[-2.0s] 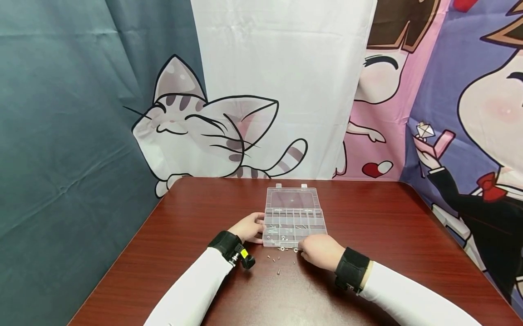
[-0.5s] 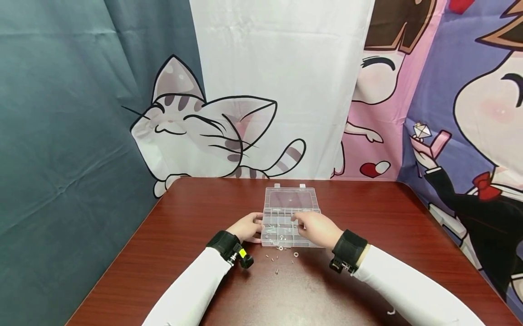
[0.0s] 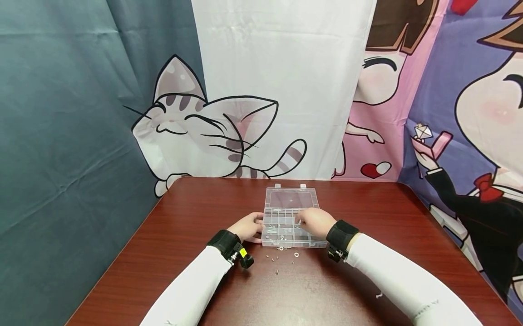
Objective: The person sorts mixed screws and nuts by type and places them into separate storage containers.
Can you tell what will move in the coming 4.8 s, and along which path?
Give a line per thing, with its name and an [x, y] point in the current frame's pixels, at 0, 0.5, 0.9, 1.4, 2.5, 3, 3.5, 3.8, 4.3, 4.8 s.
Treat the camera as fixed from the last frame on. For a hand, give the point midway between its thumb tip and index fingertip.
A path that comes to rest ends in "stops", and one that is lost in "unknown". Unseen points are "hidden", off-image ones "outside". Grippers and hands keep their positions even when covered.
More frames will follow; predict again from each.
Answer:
right hand: [292, 223] [294, 225] [294, 224] [284, 230] [286, 253] [288, 252] [288, 255] [288, 255] [289, 254] [291, 229]

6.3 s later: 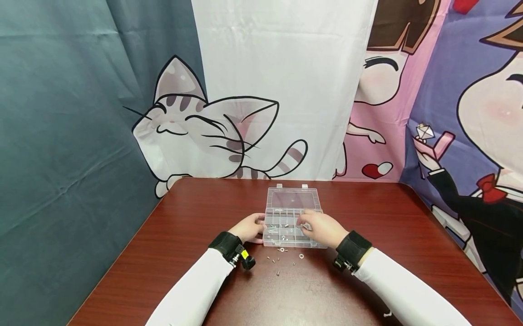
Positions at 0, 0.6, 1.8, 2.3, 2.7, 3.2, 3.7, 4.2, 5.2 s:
silver flat washer: [302, 256] [301, 256] hidden [300, 243] [302, 230] hidden hidden hidden hidden
right hand: [293, 229] [297, 256] [301, 261] [295, 247] [299, 234] [299, 237] [297, 236] [284, 247] [280, 259]

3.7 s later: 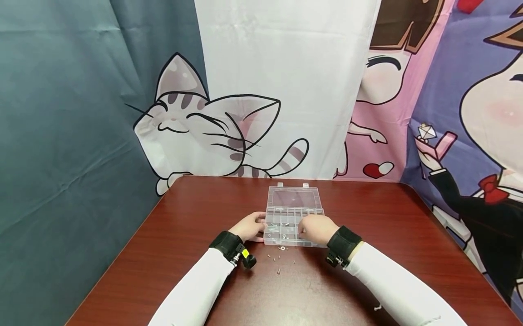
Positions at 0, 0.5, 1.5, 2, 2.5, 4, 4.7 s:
silver flat washer: [283, 248] [283, 248] [284, 250] hidden hidden [303, 234] [303, 238]
right hand: [298, 235] [285, 245] [281, 258] [280, 257] [282, 259] [299, 239] [294, 233]

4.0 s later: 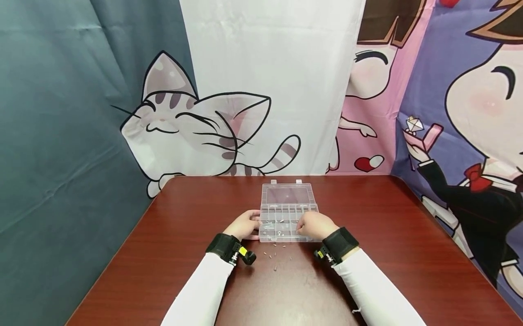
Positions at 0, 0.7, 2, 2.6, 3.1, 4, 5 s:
small silver screw: [291, 258] [291, 258] [288, 257] [308, 213] [314, 216] hidden hidden
right hand: [294, 235] [289, 230] [288, 258] [303, 221] [309, 220] [310, 221] [294, 220]

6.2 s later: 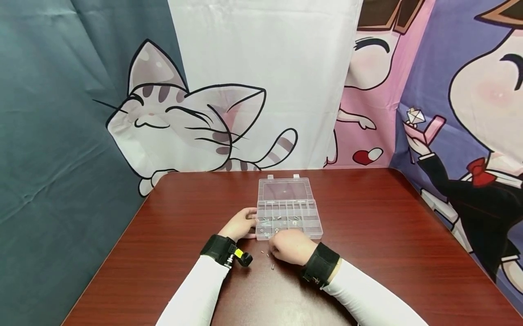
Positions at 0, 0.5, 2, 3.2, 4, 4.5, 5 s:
small silver screw: [272, 251] [274, 246] [311, 214] hidden hidden hidden hidden
right hand: [268, 253] [272, 249] [307, 216] [263, 251] stops

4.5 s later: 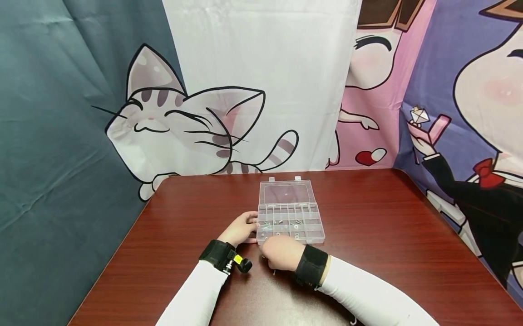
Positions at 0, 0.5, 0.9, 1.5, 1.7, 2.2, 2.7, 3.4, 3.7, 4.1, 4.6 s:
small silver screw: hidden hidden hidden hidden [261, 254] [275, 221] [309, 204] [310, 212] hidden hidden hidden
right hand: [264, 260] [262, 260] [263, 258] [262, 261] [263, 260] [276, 230] [304, 210] [307, 216] [308, 218] [301, 217] [270, 239]

